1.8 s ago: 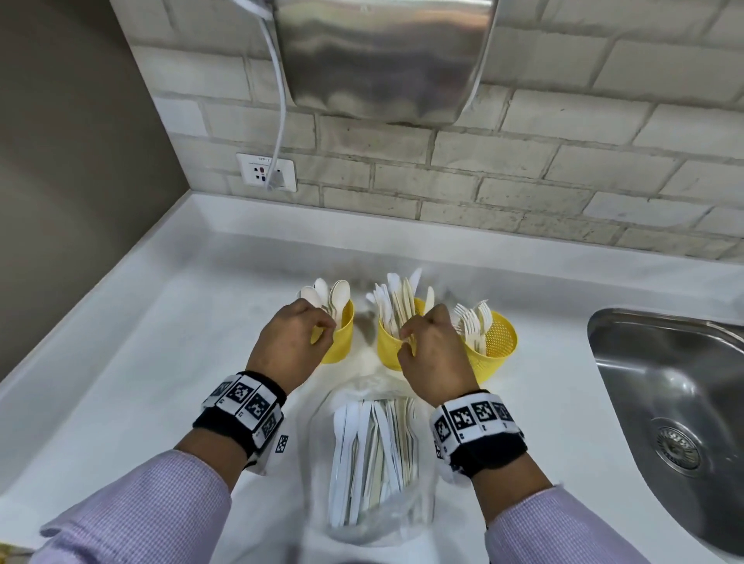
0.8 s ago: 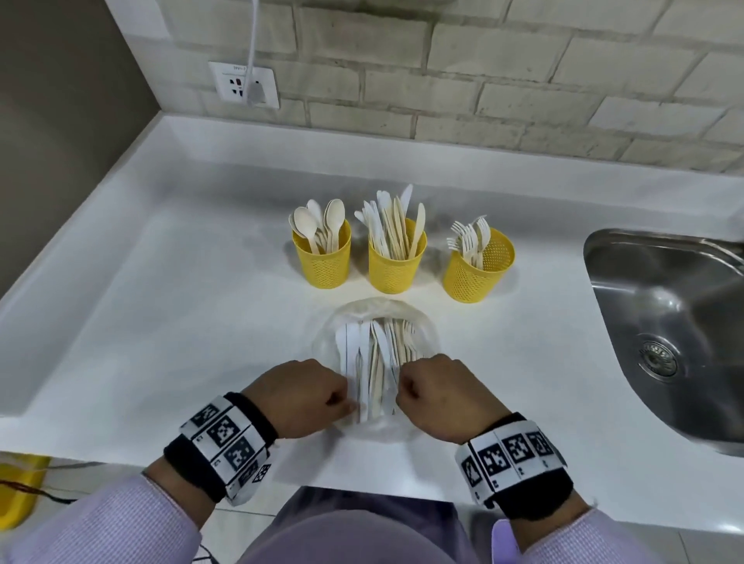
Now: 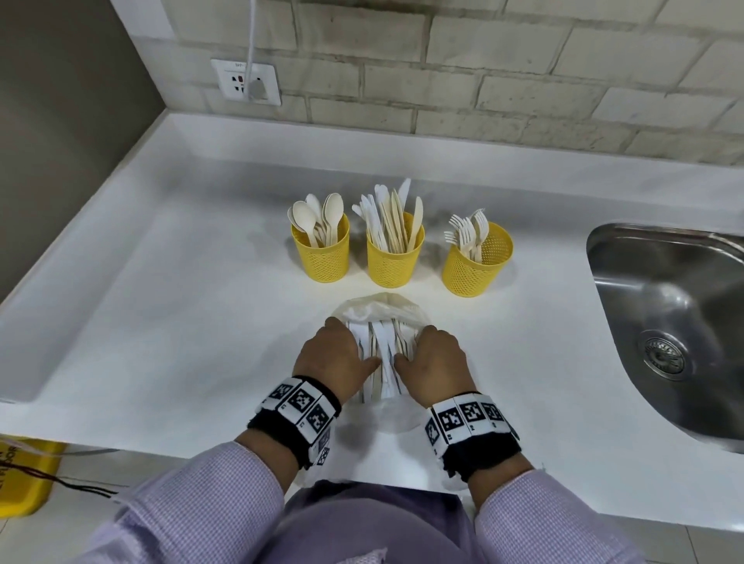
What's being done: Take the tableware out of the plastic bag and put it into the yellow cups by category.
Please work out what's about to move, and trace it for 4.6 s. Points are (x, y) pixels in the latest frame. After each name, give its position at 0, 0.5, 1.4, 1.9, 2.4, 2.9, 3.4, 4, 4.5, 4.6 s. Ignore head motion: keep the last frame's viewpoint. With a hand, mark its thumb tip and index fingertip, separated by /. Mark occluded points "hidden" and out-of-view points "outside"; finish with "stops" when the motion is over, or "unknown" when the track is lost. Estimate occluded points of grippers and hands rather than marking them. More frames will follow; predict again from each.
bunch of mixed white plastic cutlery: (377, 354) (368, 346) (360, 344) (365, 339) (362, 341) (357, 341) (353, 346) (348, 348) (342, 343) (342, 340)
left hand: (377, 356)/(337, 332) (376, 356)/(344, 339) (377, 352)/(368, 342) (371, 351)/(349, 333) (371, 359)/(344, 336) (365, 352)/(355, 347) (375, 338)/(377, 329) (374, 343)/(377, 340) (377, 332)/(374, 335) (378, 324)/(375, 330)
right hand: (398, 352)/(417, 351) (377, 352)/(398, 351) (399, 360)/(379, 338) (379, 350)/(398, 340) (382, 356)/(399, 354) (382, 356)/(391, 349) (371, 352)/(373, 343) (367, 349)/(373, 333) (378, 355)/(390, 352) (372, 351)/(392, 348)

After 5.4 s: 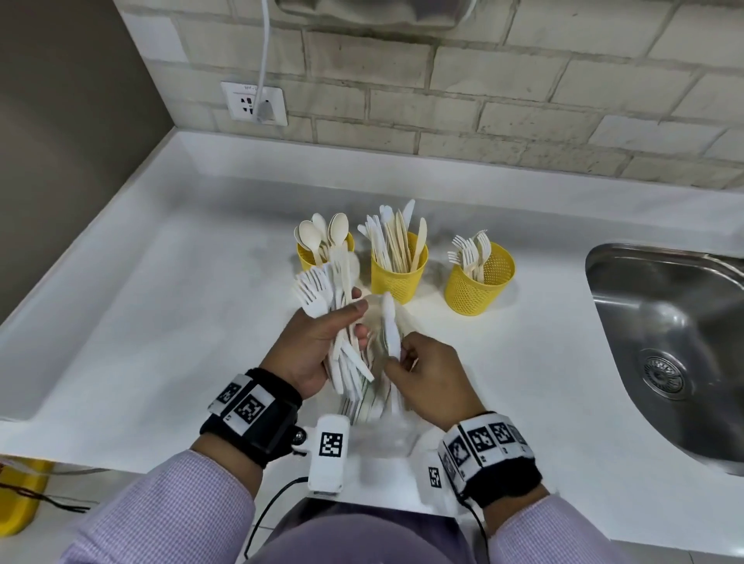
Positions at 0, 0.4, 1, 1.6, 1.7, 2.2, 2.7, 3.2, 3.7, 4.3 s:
bunch of mixed white plastic cutlery: (339, 326) (358, 330) (366, 305) (377, 279) (377, 279) (366, 255) (396, 254) (375, 232) (391, 240) (379, 261)
left hand: (366, 308)/(363, 296) (379, 320)/(386, 308) (387, 326)/(381, 294) (401, 297)/(393, 262) (405, 297)/(395, 269) (400, 265)/(391, 239) (429, 294)/(415, 245) (414, 258)/(407, 239) (430, 277)/(427, 234) (397, 271)/(403, 239)
right hand: (390, 361)/(405, 370) (388, 320)/(387, 323) (377, 316)/(391, 311) (422, 240)/(392, 226) (419, 245)/(391, 231) (357, 332)/(373, 255) (354, 328)/(366, 303) (399, 265)/(368, 244) (399, 249)/(358, 236) (445, 175)/(389, 168)

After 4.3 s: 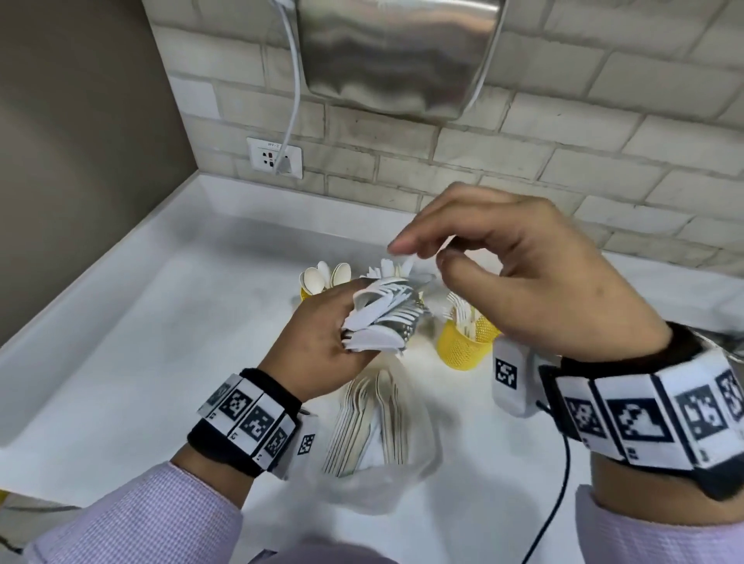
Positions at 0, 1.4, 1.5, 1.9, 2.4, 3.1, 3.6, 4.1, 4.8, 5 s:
bunch of mixed white plastic cutlery: (381, 316) (374, 305) (374, 301) (358, 299) (355, 298) (359, 303) (359, 306) (390, 298) (409, 290) (413, 288)
bunch of white plastic forks: hidden (433, 186) (493, 155) (442, 283) (429, 277) (408, 296) (442, 279) (456, 277) (483, 268) (479, 268)
left hand: (397, 327)/(404, 298) (383, 337)/(385, 331) (385, 334)/(382, 330) (379, 321)/(378, 325) (380, 307)/(382, 306) (388, 308)/(388, 306) (389, 306)/(390, 309) (424, 294)/(437, 284) (444, 297)/(440, 284) (458, 290)/(447, 276)
right hand: (445, 253)/(398, 244) (465, 152)/(469, 160) (524, 119)/(527, 120) (425, 248)/(419, 246) (396, 265)/(397, 275) (397, 271)/(379, 278) (450, 248)/(428, 241) (415, 283)/(425, 281) (479, 241)/(471, 265) (466, 245)/(456, 256)

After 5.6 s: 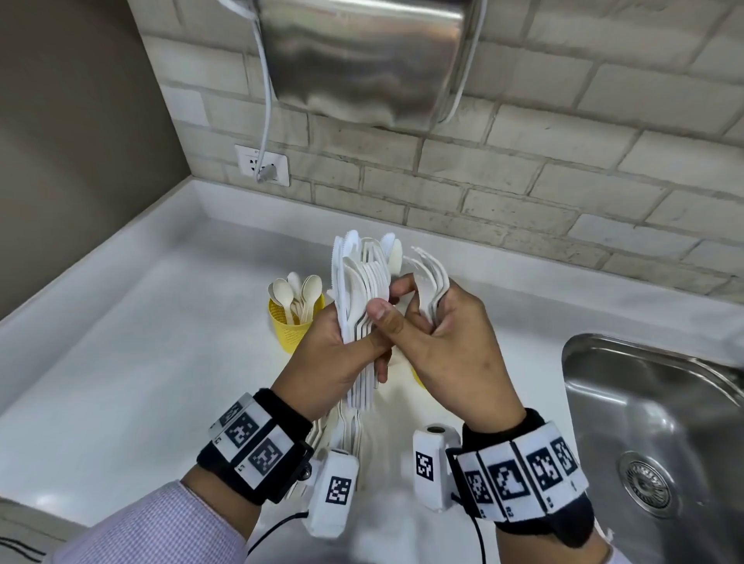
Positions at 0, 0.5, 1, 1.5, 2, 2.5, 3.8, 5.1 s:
bunch of mixed white plastic cutlery: (362, 314) (366, 311) (367, 315) (373, 320) (370, 314) (368, 310) (369, 309) (380, 317)
bunch of white plastic forks: (429, 293) (433, 296) (436, 295) (440, 306) (434, 307) (428, 311) (517, 280) (500, 294)
left hand: (398, 316)/(404, 308) (401, 318)/(409, 303) (404, 321)/(407, 309) (409, 329)/(414, 313) (406, 329)/(410, 307) (409, 327)/(409, 293) (407, 313)/(396, 321) (423, 328)/(408, 320)
right hand: (380, 302)/(397, 299) (400, 297)/(397, 302) (413, 297)/(410, 321) (405, 308)/(398, 305) (419, 297)/(411, 314) (411, 288)/(392, 304) (471, 264)/(474, 284) (546, 242)/(477, 270)

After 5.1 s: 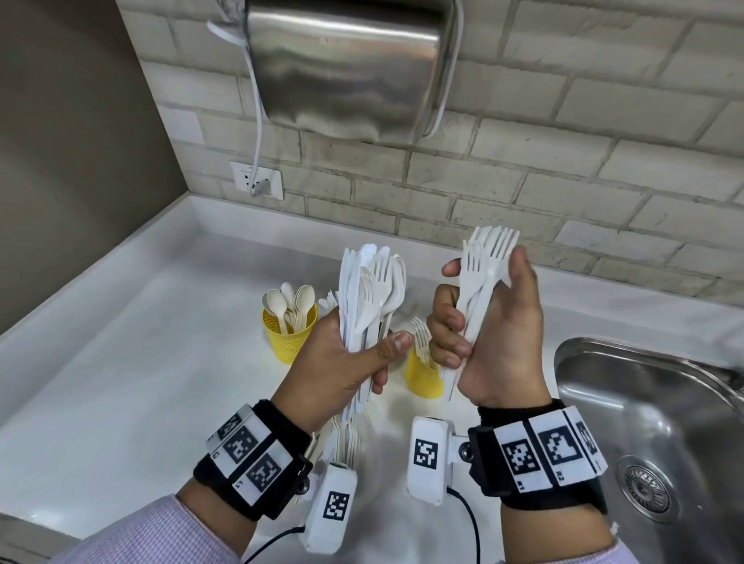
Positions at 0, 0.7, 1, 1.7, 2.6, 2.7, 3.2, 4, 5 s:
bunch of white plastic forks: (478, 297) (456, 308) (450, 314) (436, 319) (423, 339) (425, 339) (427, 330) (456, 287) (518, 277)
left hand: (406, 331)/(393, 325) (404, 334)/(391, 329) (407, 337)/(394, 323) (405, 334)/(390, 322) (399, 339)/(390, 330) (398, 338)/(388, 330) (397, 336)/(386, 328) (391, 329)/(387, 327) (390, 336)/(382, 335)
right hand: (519, 247)/(455, 275) (486, 264)/(441, 283) (467, 268)/(437, 288) (447, 273)/(414, 295) (441, 301)/(415, 343) (439, 306)/(416, 346) (426, 310)/(416, 320) (417, 281)/(420, 298) (520, 260)/(500, 266)

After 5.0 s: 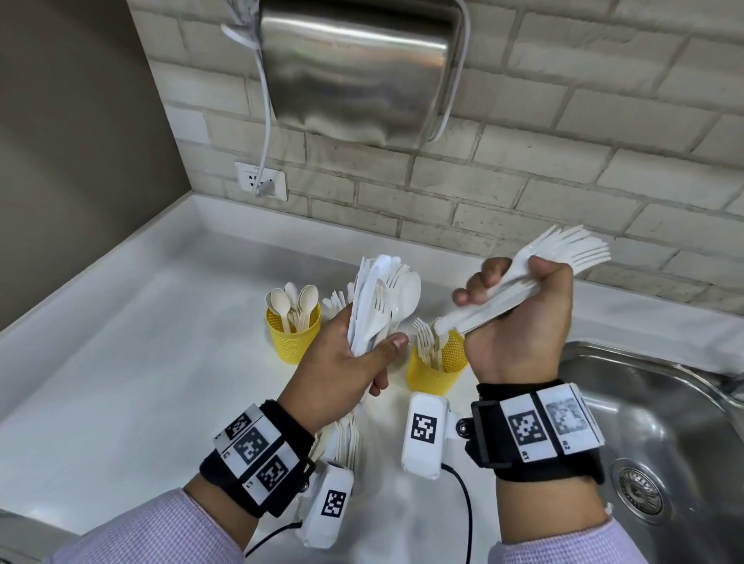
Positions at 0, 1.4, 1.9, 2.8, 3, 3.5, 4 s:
bunch of mixed white plastic cutlery: (377, 320) (376, 323) (380, 324) (302, 332) (298, 332) (277, 308) (293, 292)
bunch of white plastic forks: (523, 279) (466, 241) (566, 241) (387, 285) (382, 283) (338, 294) (363, 260)
left hand: (397, 335)/(390, 334) (400, 337)/(391, 345) (403, 350)/(394, 355) (331, 322)/(355, 326) (323, 328)/(343, 330) (299, 327)/(314, 292) (310, 314)/(305, 286)
right hand: (525, 263)/(506, 268) (413, 252)/(434, 261) (524, 212)/(522, 218) (327, 272)/(335, 295) (331, 267)/(335, 308) (297, 308)/(295, 312) (318, 269)/(319, 266)

